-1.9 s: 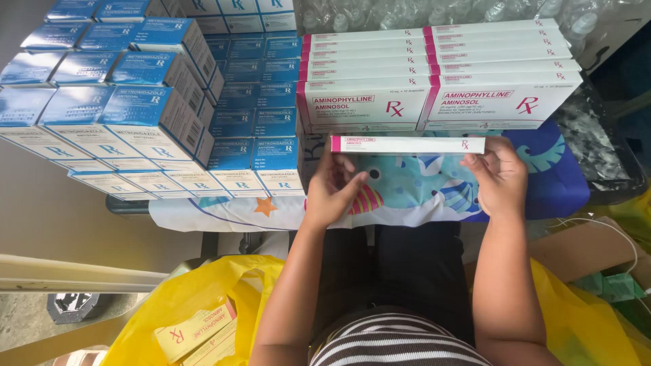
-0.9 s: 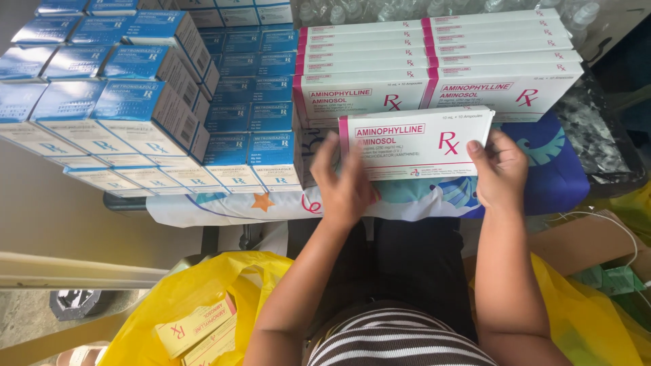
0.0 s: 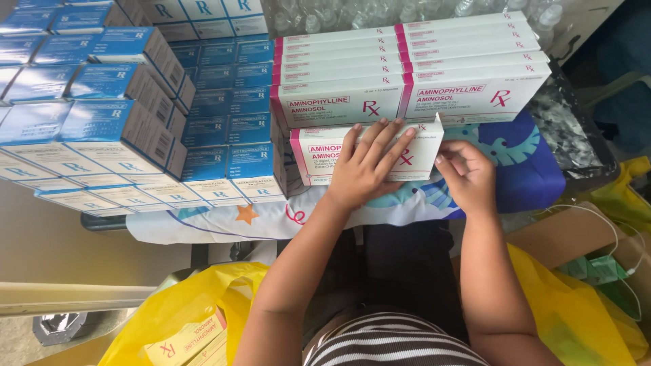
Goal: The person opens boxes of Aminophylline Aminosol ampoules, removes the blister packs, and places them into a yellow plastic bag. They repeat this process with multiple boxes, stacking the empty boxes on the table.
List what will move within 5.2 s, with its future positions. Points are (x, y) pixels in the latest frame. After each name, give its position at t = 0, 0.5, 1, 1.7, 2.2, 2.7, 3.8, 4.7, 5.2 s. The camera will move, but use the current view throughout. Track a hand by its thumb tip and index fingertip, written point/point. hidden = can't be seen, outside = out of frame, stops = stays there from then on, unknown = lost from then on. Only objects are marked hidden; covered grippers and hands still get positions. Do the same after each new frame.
white and pink Aminophylline box: (366, 154) (364, 154) (366, 154) (362, 147) (344, 133) stops
clear tray of ampoules: hidden hidden (441, 152) (536, 146) (408, 137) (391, 142) (389, 143) (386, 149) (383, 147)
left hand: (400, 182)/(411, 129) (397, 182)/(409, 129) (398, 180)/(407, 127) (402, 179)/(394, 117) (334, 148)/(338, 127) (342, 158)/(334, 130) (344, 163)/(332, 133) (365, 173)/(336, 148) (363, 173)/(333, 148)
right hand: (437, 156)/(440, 146) (434, 159)/(432, 158) (467, 150)/(458, 141) (616, 159)/(622, 158) (470, 136)/(478, 123) (436, 146)/(452, 114) (433, 148)/(447, 115) (431, 149)/(442, 117) (429, 148)/(440, 116)

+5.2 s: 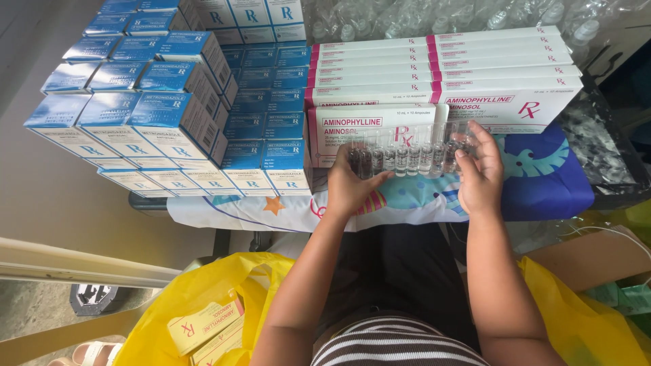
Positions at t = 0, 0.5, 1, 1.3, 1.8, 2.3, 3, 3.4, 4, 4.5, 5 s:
white and pink Aminophylline box: (376, 130) (376, 130) (376, 130) (376, 130) (385, 131) (417, 135) (409, 166) (419, 169) (401, 148) (395, 137) (391, 134)
clear tray of ampoules: (411, 150) (407, 151) (410, 151) (416, 158) (539, 157) (517, 152) (500, 156) (500, 156) (500, 156) (500, 156) (482, 153)
left hand: (390, 173)/(362, 148) (397, 173)/(338, 133) (400, 174)/(339, 133) (395, 183)/(355, 137) (404, 166)/(427, 102) (423, 178)/(426, 103) (426, 208)/(437, 130) (427, 209)/(447, 139) (418, 185)/(412, 103) (447, 181)/(425, 95) (428, 174)/(446, 108)
right hand: (458, 154)/(471, 123) (431, 165)/(469, 124) (422, 167)/(471, 124) (476, 144)/(469, 127) (610, 150)/(609, 145) (504, 151)/(536, 135) (469, 148)/(479, 131) (456, 141)/(468, 135) (454, 177)/(448, 152) (459, 177)/(452, 164) (514, 150)/(524, 154)

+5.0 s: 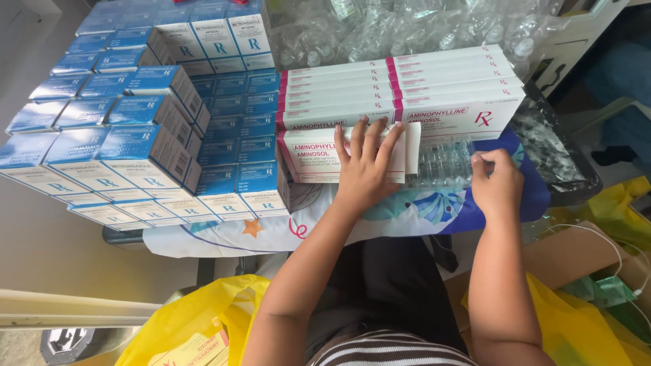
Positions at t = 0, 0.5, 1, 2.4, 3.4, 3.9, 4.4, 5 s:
white and pink Aminophylline box: (348, 154) (350, 153) (357, 165) (375, 155) (358, 155) (363, 154) (354, 164) (361, 172)
clear tray of ampoules: (439, 164) (505, 150) (492, 165) (370, 134) hidden hidden hidden hidden
left hand: (394, 187)/(399, 125) (399, 182)/(397, 112) (402, 207)/(403, 125) (399, 153)/(326, 121) (325, 128)/(327, 121) (332, 133)/(332, 128) (409, 181)/(352, 113) (397, 208)/(400, 133)
right hand: (472, 158)/(482, 161) (577, 163)/(582, 147) (566, 159)/(564, 144) (411, 151)/(426, 129) (393, 114)/(398, 107) (398, 120)/(402, 116) (428, 151)/(431, 151) (437, 176)/(437, 167)

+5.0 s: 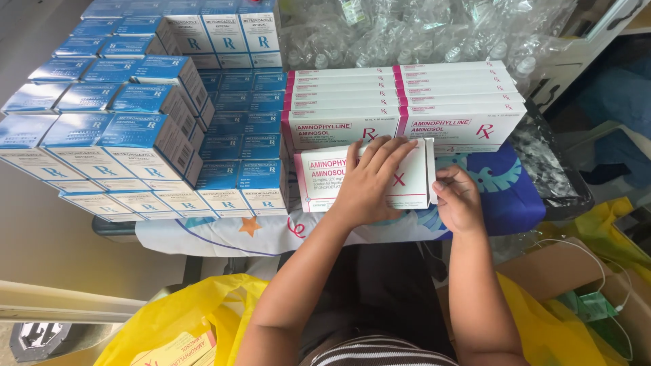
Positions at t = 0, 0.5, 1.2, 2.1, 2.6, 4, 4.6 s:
white and pink Aminophylline box: (364, 176) (364, 177) (365, 178) (361, 181) (387, 159) (394, 169) (356, 149)
left hand: (399, 213)/(408, 140) (399, 217)/(431, 169) (403, 217)/(429, 173) (401, 219)/(426, 174) (369, 199)/(351, 153) (342, 187)/(321, 153) (336, 178)/(293, 151)
right hand: (438, 184)/(439, 175) (432, 189)/(440, 183) (433, 192)/(435, 175) (425, 194)/(426, 168) (438, 177)/(453, 145) (440, 177)/(439, 156) (399, 180)/(409, 150)

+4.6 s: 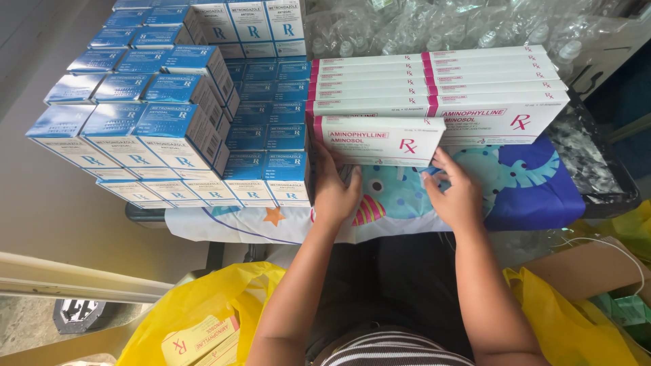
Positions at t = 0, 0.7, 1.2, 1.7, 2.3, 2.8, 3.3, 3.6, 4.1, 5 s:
white and pink Aminophylline box: (380, 140) (358, 132) stops
white and pink Aminophylline box: hidden hidden hidden (216, 349) (215, 342) (217, 335) (171, 329) (171, 305) (320, 190) (415, 156)
blue and white Metronidazole box: (287, 177) (287, 177) (287, 177) (287, 177) (287, 177) (287, 177) (287, 177) (287, 177) (287, 177) (273, 186)
yellow plastic bag: (209, 315) (209, 315) (209, 315) (201, 344) (200, 342) (207, 337) (202, 345) stops
left hand: (358, 170)/(315, 142) (359, 194)/(337, 156) (226, 333)/(225, 346) (195, 357)/(175, 360) (186, 343)/(173, 339) (196, 343)/(191, 333) (180, 335)/(168, 308) (176, 318)/(118, 309) (258, 236)/(222, 214) (358, 192)/(331, 140)
right hand: (424, 173)/(436, 142) (386, 183)/(411, 147) (250, 308)/(243, 306) (251, 336)/(243, 324) (249, 322)/(253, 310) (251, 317)/(247, 302) (196, 319)/(177, 295) (220, 280)/(201, 260) (410, 174)/(398, 159) (483, 165)/(476, 142)

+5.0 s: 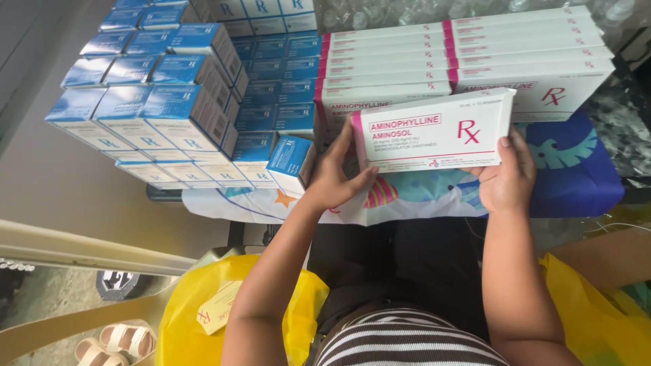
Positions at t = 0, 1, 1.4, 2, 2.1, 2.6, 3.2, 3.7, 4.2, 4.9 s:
white and pink Aminophylline box: (432, 131) (446, 129) (443, 130) (412, 140) (409, 143) (392, 149) (391, 150) (392, 147) (393, 147) (413, 174)
clear tray of ampoules: hidden hidden hidden hidden hidden hidden (474, 155) (505, 147) (621, 136) (434, 133)
blue and white Metronidazole box: (290, 164) (304, 163) (296, 161) stops
left hand: (373, 168)/(346, 116) (305, 177)/(305, 161) (298, 177)/(304, 157) (436, 195)/(425, 116) (448, 186)/(435, 109) (436, 174)/(442, 127) (434, 176)/(442, 131) (434, 172)/(435, 125) (444, 179)/(436, 133) (358, 147)/(369, 125)
right hand: (504, 139)/(498, 115) (515, 138)/(497, 122) (514, 137)/(495, 124) (501, 150)/(483, 137) (493, 152)/(479, 139) (468, 154)/(471, 147) (489, 149)/(484, 138) (557, 133)/(547, 123) outside (504, 132)/(513, 113)

